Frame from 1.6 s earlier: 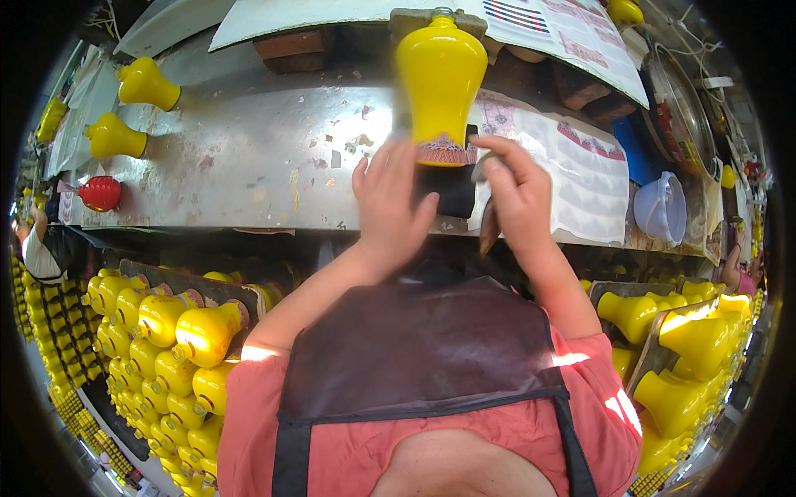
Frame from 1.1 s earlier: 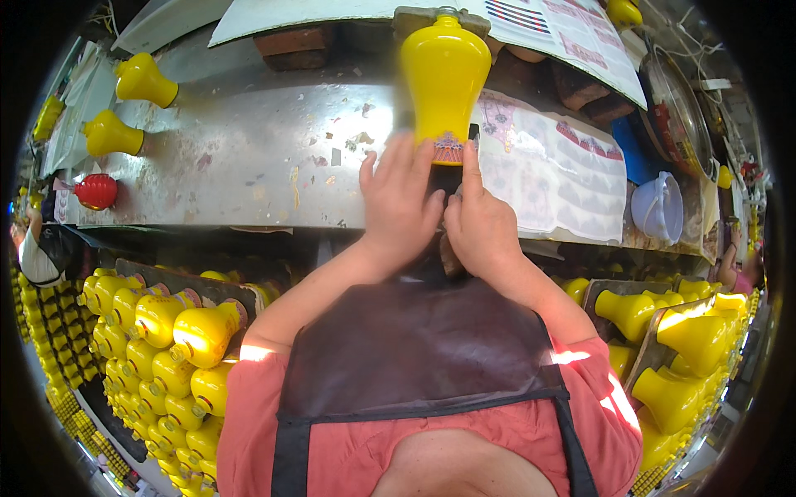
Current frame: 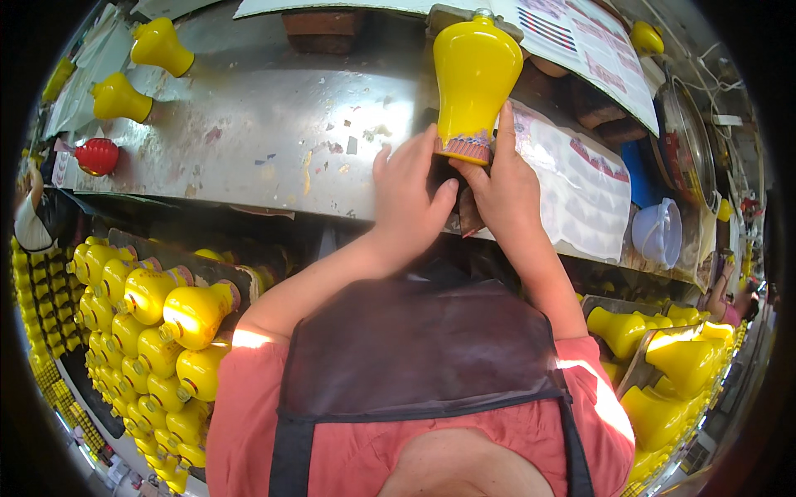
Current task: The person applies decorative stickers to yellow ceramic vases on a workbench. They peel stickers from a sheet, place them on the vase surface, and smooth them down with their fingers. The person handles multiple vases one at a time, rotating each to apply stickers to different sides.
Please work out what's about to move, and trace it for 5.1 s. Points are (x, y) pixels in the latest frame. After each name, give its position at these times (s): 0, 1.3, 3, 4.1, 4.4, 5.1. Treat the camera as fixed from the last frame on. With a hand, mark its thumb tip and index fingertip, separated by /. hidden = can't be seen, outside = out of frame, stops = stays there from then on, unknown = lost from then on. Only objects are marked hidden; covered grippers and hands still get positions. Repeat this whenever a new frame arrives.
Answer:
brown flat scraper: (469, 214) (479, 216) (504, 218) (484, 214) (480, 207) (498, 214)
left hand: (447, 186)/(429, 129) (456, 183)/(440, 121) (451, 153)/(433, 94) (466, 164)/(463, 102) (449, 154)/(434, 95) (452, 163)/(436, 93)
right hand: (456, 160)/(506, 107) (466, 157)/(497, 102) (489, 153)/(484, 169) (476, 146)/(481, 126) (477, 143)/(485, 125) (488, 146)/(483, 116)

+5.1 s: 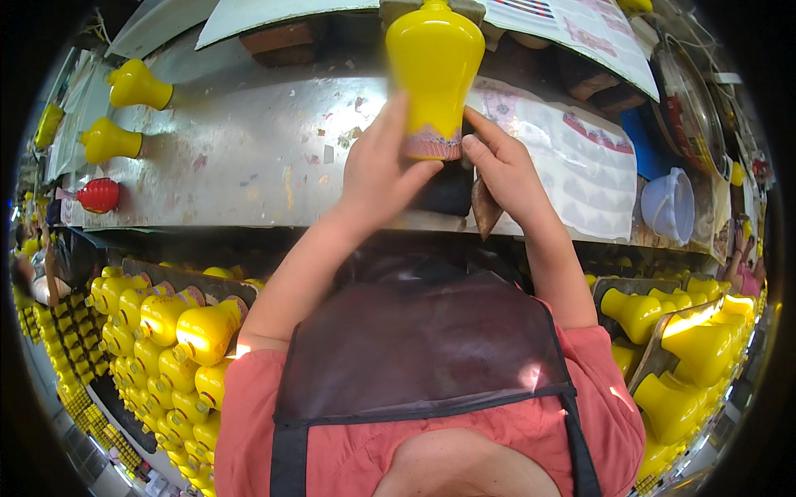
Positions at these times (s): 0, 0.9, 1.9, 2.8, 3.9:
brown flat scraper: (485, 207) (481, 200) (477, 203) (470, 208) (438, 134)
left hand: (429, 159)/(400, 89) (414, 124)/(385, 76) (420, 127)/(398, 81) (429, 142)/(398, 92) (443, 149)/(400, 92)
right hand: (464, 136)/(458, 104) (453, 131)/(450, 100) (453, 132)/(451, 102) (448, 135)/(451, 103) (460, 139)/(453, 117)

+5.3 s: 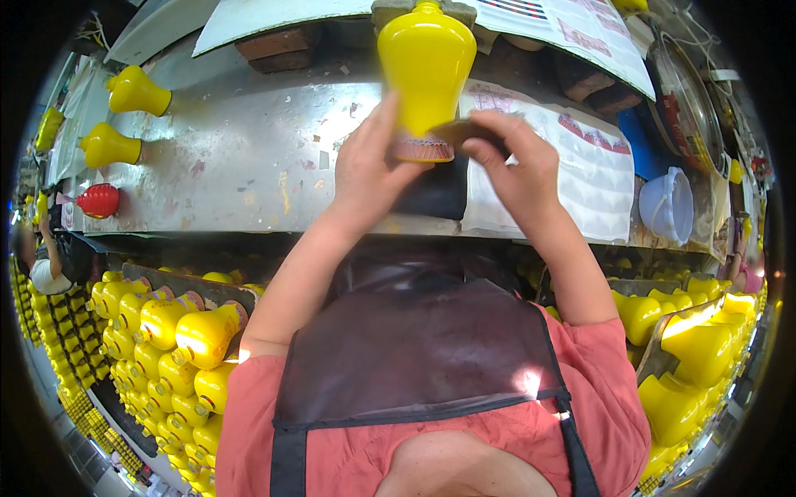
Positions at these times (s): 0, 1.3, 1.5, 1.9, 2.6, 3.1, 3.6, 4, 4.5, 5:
brown flat scraper: (458, 132) (465, 170) (459, 172) (493, 164) (462, 211) (461, 208) (475, 148) (402, 146) (463, 129) (437, 135)
left hand: (424, 165)/(397, 96) (424, 154)/(409, 96) (422, 155)/(411, 92) (422, 159)/(403, 92) (420, 143)/(389, 88) (428, 149)/(397, 84) (432, 153)/(395, 88) (429, 162)/(393, 88) (435, 163)/(405, 86) (429, 162)/(393, 78)
right hand: (470, 137)/(475, 108) (472, 158)/(479, 138) (463, 158)/(469, 141) (494, 134)/(479, 126) (439, 144)/(439, 118) (439, 143)/(437, 117) (473, 123)/(462, 109) (429, 142)/(418, 122) (474, 143)/(478, 116) (461, 136)/(454, 110)

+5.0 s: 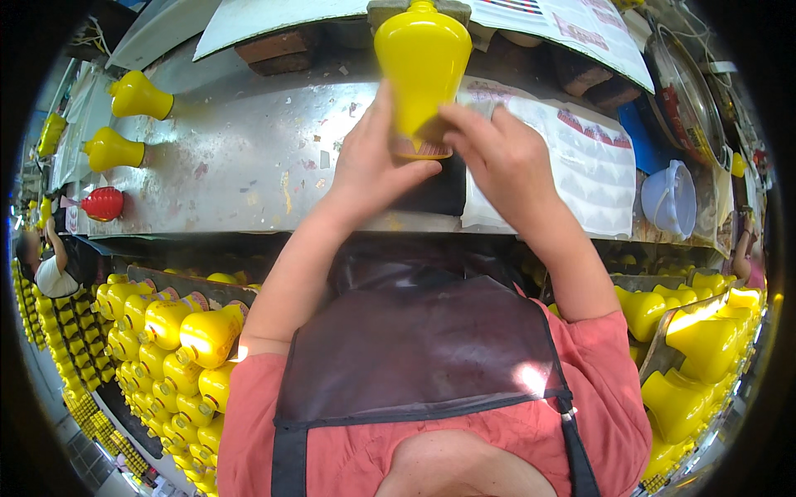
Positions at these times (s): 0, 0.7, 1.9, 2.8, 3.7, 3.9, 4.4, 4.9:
brown flat scraper: (434, 132) (441, 116) (458, 160) (442, 135) (446, 106) (453, 95) (452, 105) (440, 121)
left hand: (429, 159)/(390, 77) (420, 126)/(389, 78) (409, 119)/(388, 76) (431, 154)/(403, 79) (420, 152)/(387, 78) (420, 150)/(386, 79) (420, 145)/(385, 76) (422, 152)/(388, 84)
right hand: (458, 132)/(450, 106) (454, 128)/(445, 100) (460, 148)/(469, 130) (458, 135)/(462, 114) (460, 118)/(455, 94) (469, 111)/(464, 83) (462, 99)/(465, 70) (472, 155)/(458, 137)

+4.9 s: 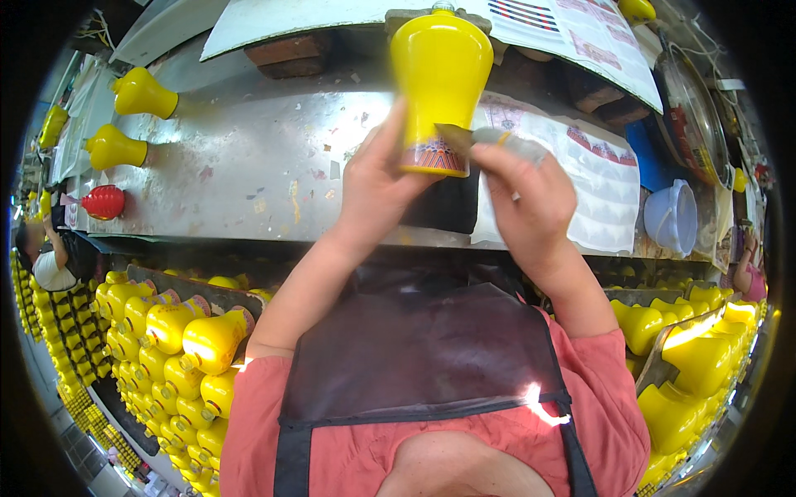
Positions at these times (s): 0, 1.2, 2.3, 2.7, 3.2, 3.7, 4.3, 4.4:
brown flat scraper: (458, 140) (458, 150) (484, 95) (464, 151) (461, 145) (458, 140) (529, 103) (539, 103)
left hand: (435, 168)/(404, 97) (436, 166)/(409, 93) (421, 149)/(416, 108) (432, 160)/(410, 106) (422, 167)/(413, 118) (447, 152)/(401, 82) (428, 98)/(381, 53) (428, 98)/(382, 55)
right hand: (486, 176)/(476, 159) (492, 149)/(491, 119) (483, 112)/(494, 85) (484, 182)/(485, 167) (453, 209)/(428, 187) (470, 147)/(481, 120) (532, 97)/(532, 81) (545, 94)/(545, 78)

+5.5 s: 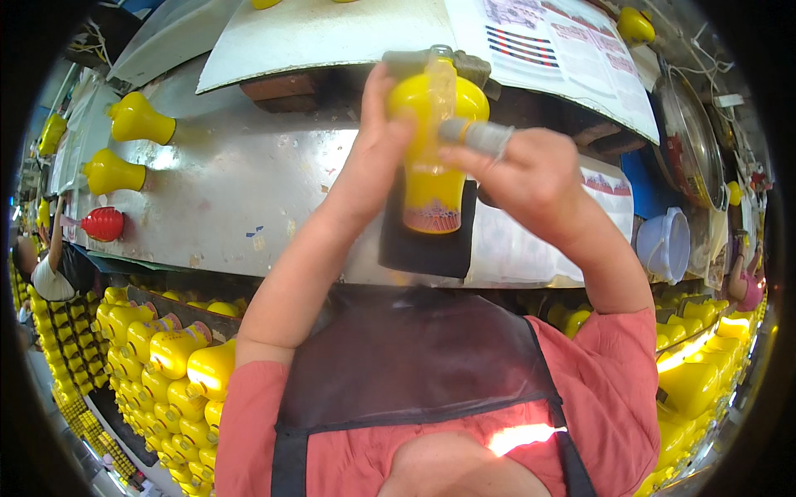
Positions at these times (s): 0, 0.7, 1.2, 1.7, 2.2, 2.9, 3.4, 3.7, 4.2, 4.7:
brown flat scraper: (486, 196) (486, 203) (489, 193) (491, 228) (476, 230) (482, 229) (474, 232) (486, 222) (481, 186) (492, 176)
calligraphy label sticker: (437, 118) (443, 132) (448, 131) (450, 130) (446, 127) (444, 130) (447, 128) (446, 129) (444, 133) (452, 133)
left hand: (419, 113)/(390, 71) (453, 161)/(388, 87) (453, 172)/(395, 92) (417, 162)/(388, 100) (425, 168)/(383, 101) (435, 154)/(414, 81) (435, 164)/(402, 88) (438, 168)/(395, 86) (448, 169)/(416, 97) (448, 171)/(414, 93)
right hand: (488, 165)/(453, 150) (459, 154)/(448, 118) (461, 131)/(460, 73) (458, 173)/(490, 104) (450, 170)/(491, 98) (455, 167)/(488, 106) (450, 172)/(493, 105) (462, 162)/(496, 97) (458, 134)/(444, 93) (480, 102)/(473, 75)

